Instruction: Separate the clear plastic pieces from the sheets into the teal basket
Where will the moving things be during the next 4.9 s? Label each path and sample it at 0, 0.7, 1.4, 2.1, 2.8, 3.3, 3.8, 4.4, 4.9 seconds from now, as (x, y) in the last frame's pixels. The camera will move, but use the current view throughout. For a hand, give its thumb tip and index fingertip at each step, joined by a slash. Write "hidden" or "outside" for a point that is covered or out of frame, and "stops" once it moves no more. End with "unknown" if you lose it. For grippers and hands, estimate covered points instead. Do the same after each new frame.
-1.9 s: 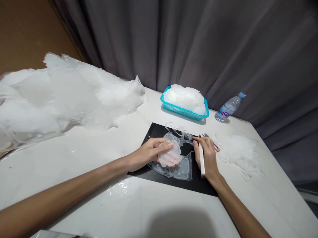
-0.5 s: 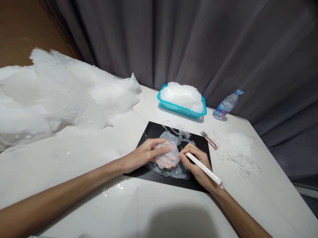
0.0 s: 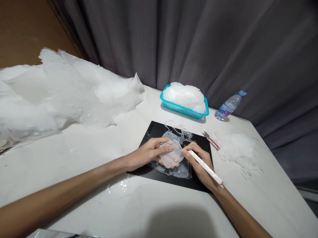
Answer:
white craft knife: (205, 167) (202, 164) (201, 164) (200, 163) (193, 168) (193, 170) (195, 162) (189, 164) (186, 170)
clear molded plastic sheet: (175, 170) (175, 170) (175, 170) (175, 170) (175, 170) (175, 170) (170, 157) (167, 161) (166, 164)
clear dotted plastic piece: (171, 154) (176, 154) (177, 156) (176, 150) (166, 138) (168, 85) hidden hidden hidden
left hand: (176, 147)/(178, 151) (158, 121)/(186, 147) (153, 119)/(187, 147) (154, 119)/(185, 141) (172, 136)/(170, 132) (176, 82)/(171, 79) (161, 164)/(168, 146) (169, 169)/(170, 150) (170, 170)/(171, 149)
right hand: (184, 152)/(183, 157) (191, 144)/(187, 147) (190, 145)/(185, 148) (190, 145)/(185, 148) (181, 149)/(179, 151) (181, 148)/(179, 151) (182, 150)/(182, 148) (174, 158)/(172, 159) (171, 158)/(169, 159)

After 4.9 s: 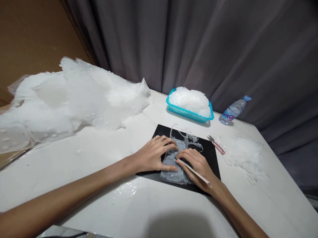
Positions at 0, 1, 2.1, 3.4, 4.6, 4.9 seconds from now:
white craft knife: (194, 173) (193, 178) (225, 152) (205, 165) (200, 168) (199, 168)
clear molded plastic sheet: (178, 165) (178, 166) (185, 164) (187, 162) stops
clear dotted plastic piece: (177, 147) (177, 147) (196, 138) (180, 160) (172, 154) (173, 154)
left hand: (179, 172)/(178, 152) (179, 173)/(178, 151) (178, 155)/(170, 150) (181, 163)/(178, 170) (183, 155)/(178, 150) (182, 154)/(180, 153)
right hand: (179, 160)/(177, 161) (179, 162)/(177, 162) (210, 136)/(206, 136) (184, 149)/(186, 157) (185, 152)/(180, 150) (185, 153)/(179, 149)

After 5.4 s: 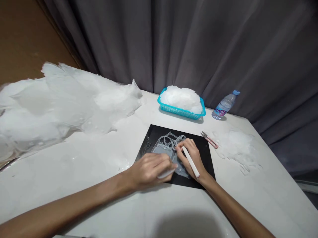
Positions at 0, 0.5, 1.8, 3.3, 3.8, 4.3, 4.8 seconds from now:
white craft knife: (191, 162) (195, 167) (195, 176) (202, 161) (206, 165) (213, 179) (209, 176)
clear molded plastic sheet: (170, 154) (176, 156) stops
clear dotted plastic piece: (167, 172) (165, 158) (167, 152) (169, 149) (169, 147) (168, 152) (164, 146)
left hand: (172, 167)/(174, 168) (172, 153)/(171, 154) (156, 127)/(171, 140) (142, 119)/(173, 137) (146, 122)/(173, 134) (164, 152)/(174, 137) (168, 146)/(168, 135)
right hand: (178, 147)/(178, 152) (186, 149)/(181, 146) (180, 158)/(178, 159) (193, 144)/(190, 147) (194, 146)/(190, 150) (199, 149)/(197, 161) (192, 150)/(191, 161)

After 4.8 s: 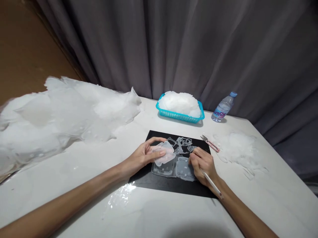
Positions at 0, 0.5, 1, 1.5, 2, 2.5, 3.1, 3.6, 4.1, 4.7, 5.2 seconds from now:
white craft knife: (211, 183) (203, 183) (203, 182) (203, 169) (205, 157) (210, 164) (210, 175) (210, 178) (214, 182) (210, 194) (207, 184)
clear molded plastic sheet: (175, 162) (175, 162) (175, 162) (183, 160) (177, 152) (175, 151) stops
clear dotted plastic piece: (163, 153) (158, 130) (174, 90) hidden hidden hidden hidden hidden hidden hidden hidden
clear dotted plastic piece: (185, 169) (185, 169) (185, 169) (185, 169) (185, 169) (185, 169) (185, 169) (185, 169) (185, 169) (184, 158) (183, 155)
left hand: (167, 152)/(167, 141) (163, 128)/(158, 123) (176, 89)/(173, 85) (179, 164)/(183, 155) (174, 157)/(170, 139) (179, 185)/(187, 169) (179, 192)/(187, 172) (180, 192)/(187, 170) (181, 193)/(185, 172) (180, 191)/(185, 172) (178, 191)/(182, 170)
right hand: (193, 155)/(192, 167) (183, 158)/(185, 167) (182, 158)/(184, 166) (189, 148)/(186, 153) (196, 144)/(194, 136) (193, 158)/(190, 155) (192, 172)/(190, 175) (191, 173)/(188, 174) (194, 174)/(190, 175) (189, 174)/(184, 170) (192, 161)/(186, 155)

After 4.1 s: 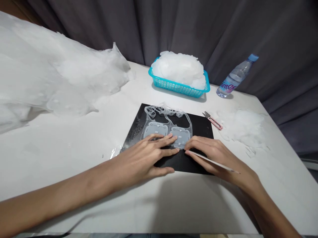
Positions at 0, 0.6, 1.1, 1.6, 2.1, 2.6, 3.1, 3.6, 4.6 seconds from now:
white craft knife: (213, 162) (206, 173) (204, 164) (205, 141) (200, 161) (224, 159) (209, 154) (198, 161) (198, 149)
clear molded plastic sheet: (168, 129) (167, 128) (166, 127) (165, 126) (162, 124) (156, 118) stops
clear dotted plastic piece: (180, 138) (179, 136) (177, 133) (184, 124) (172, 125) (173, 128) (173, 129) (170, 133) (170, 140)
left hand: (173, 171)/(179, 150) (172, 170)/(179, 150) (170, 169)/(176, 148) (168, 168)/(177, 149) (166, 115)/(163, 138) (172, 129)/(175, 127) (174, 134)/(175, 129) (179, 139)/(175, 134) (180, 136)/(180, 141)
right hand: (189, 154)/(185, 154) (184, 153)/(178, 148) (188, 139)/(181, 133) (197, 123)/(190, 120) (186, 140)/(179, 123) (206, 131)/(196, 116) (186, 135)/(183, 137) (182, 143)/(182, 144) (184, 136)/(181, 138)

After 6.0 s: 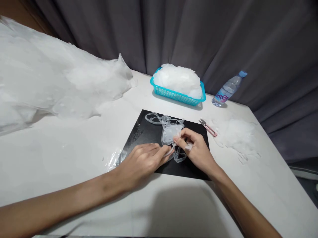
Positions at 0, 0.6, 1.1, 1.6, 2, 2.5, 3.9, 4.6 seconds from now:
white craft knife: (190, 145) (201, 157) (196, 137) (211, 125) (209, 136) (207, 156) (204, 154) (188, 153)
clear molded plastic sheet: (170, 134) (173, 134) (174, 135) (180, 126) (173, 131) (170, 132) (175, 137) (170, 139)
clear dotted plastic piece: (169, 153) (173, 151) (175, 152) (178, 154) (172, 152) (170, 148) (190, 157) (196, 163)
left hand: (169, 155)/(165, 159) (169, 157)/(174, 158) (169, 158)/(177, 157) (171, 164)/(179, 161) (172, 155)/(176, 153) (170, 151)/(175, 147) (168, 152)/(168, 152) (167, 148)/(168, 122)
right hand: (174, 138)/(178, 143) (179, 141)/(181, 145) (175, 141)/(183, 141) (185, 130)/(193, 132) (184, 136)/(186, 133) (180, 149)/(185, 138) (192, 146)/(195, 152) (189, 149)/(178, 130)

